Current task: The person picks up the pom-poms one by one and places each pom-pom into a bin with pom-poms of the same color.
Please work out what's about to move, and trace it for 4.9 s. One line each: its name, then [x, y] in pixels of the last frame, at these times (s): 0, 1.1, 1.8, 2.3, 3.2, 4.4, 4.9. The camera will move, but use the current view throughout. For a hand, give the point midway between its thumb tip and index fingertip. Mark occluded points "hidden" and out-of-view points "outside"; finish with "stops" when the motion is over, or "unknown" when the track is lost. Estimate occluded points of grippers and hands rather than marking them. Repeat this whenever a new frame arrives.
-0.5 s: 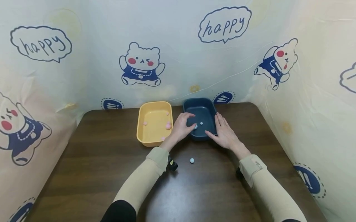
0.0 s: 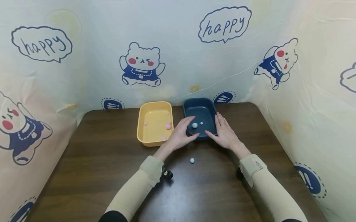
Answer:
medium light blue pom-pom: [192, 160] [192, 160] [192, 160] [192, 160] [192, 159] [192, 145] [192, 139]
left hand: [192, 125] [188, 150] [189, 156] [190, 160] [189, 160] [189, 145] [188, 140]

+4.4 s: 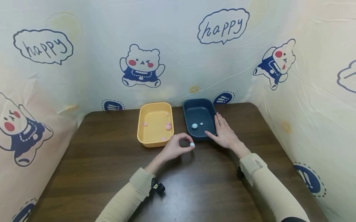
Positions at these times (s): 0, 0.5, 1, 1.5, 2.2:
medium light blue pom-pom: [192, 145] [192, 139] [195, 131] [198, 124] [197, 122]
left hand: [189, 145] [188, 140] [191, 133] [194, 125] [193, 122]

